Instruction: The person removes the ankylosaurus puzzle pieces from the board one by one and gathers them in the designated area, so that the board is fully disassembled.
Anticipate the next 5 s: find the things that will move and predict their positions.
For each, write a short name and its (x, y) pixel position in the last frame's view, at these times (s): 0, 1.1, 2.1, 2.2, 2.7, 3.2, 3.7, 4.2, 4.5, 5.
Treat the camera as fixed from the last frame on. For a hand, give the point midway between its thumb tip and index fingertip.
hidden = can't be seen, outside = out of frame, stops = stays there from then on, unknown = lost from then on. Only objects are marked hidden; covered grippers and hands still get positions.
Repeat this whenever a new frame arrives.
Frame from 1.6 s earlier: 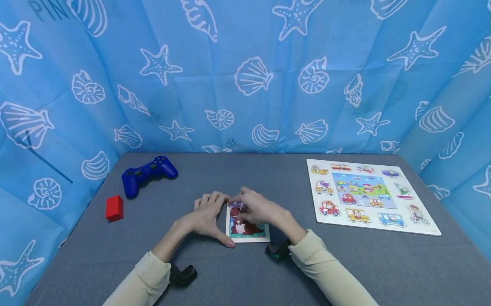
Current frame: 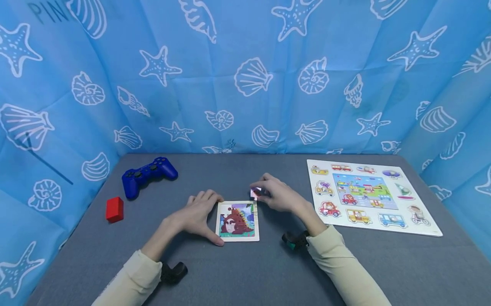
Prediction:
right hand: (258, 194) (267, 198) (265, 198) (264, 198) (258, 198) (245, 201) (235, 209) (233, 213) stops

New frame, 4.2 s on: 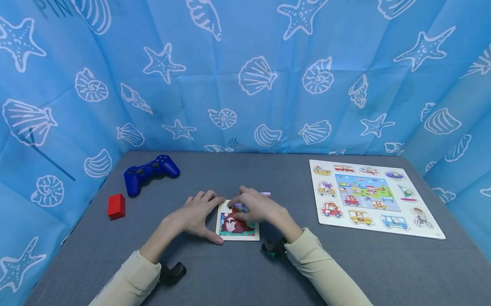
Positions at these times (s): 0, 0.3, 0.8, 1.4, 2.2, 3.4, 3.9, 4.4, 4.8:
purple and red dinosaur back puzzle piece: (238, 207) (237, 208) (238, 208) (238, 207) (238, 207) (238, 207) (243, 206) (251, 204) (264, 199)
right hand: (235, 212) (235, 213) (236, 213) (235, 213) (238, 212) (240, 208) (246, 208) (256, 204) (269, 199)

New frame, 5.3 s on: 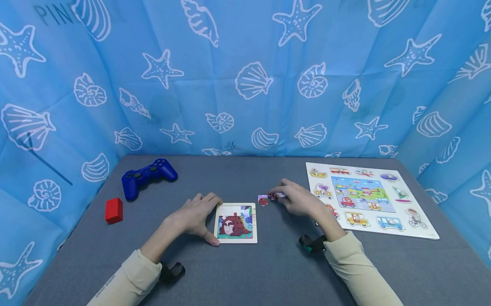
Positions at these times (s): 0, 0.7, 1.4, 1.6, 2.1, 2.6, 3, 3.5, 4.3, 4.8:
right hand: (278, 197) (279, 199) (281, 200) (282, 200) (281, 199) (277, 198) (270, 199) (255, 206) (246, 217) (247, 217)

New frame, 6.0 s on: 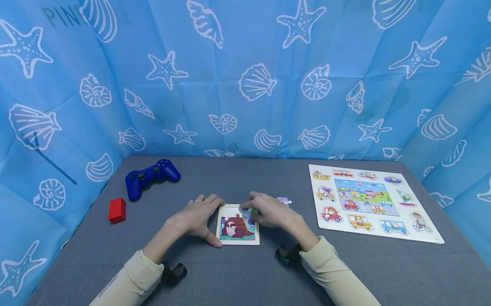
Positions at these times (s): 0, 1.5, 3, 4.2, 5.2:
purple and green corner puzzle piece: (247, 211) (279, 204) (300, 203) stops
right hand: (249, 215) (282, 201) (303, 201) (288, 199) (246, 204)

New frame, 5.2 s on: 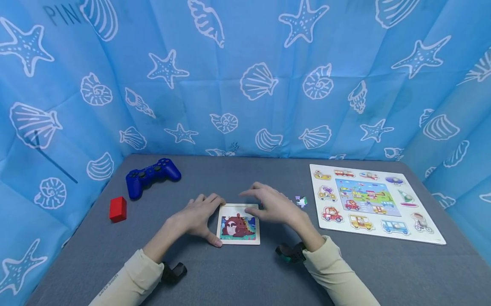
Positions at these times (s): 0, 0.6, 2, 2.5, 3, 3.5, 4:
red, white and blue puzzle piece: (228, 223) (228, 223) (227, 221) (227, 220) (227, 221) (227, 219) (239, 216)
right hand: (247, 204) (228, 216) (229, 224) (228, 225) (228, 224) (229, 222) (241, 217)

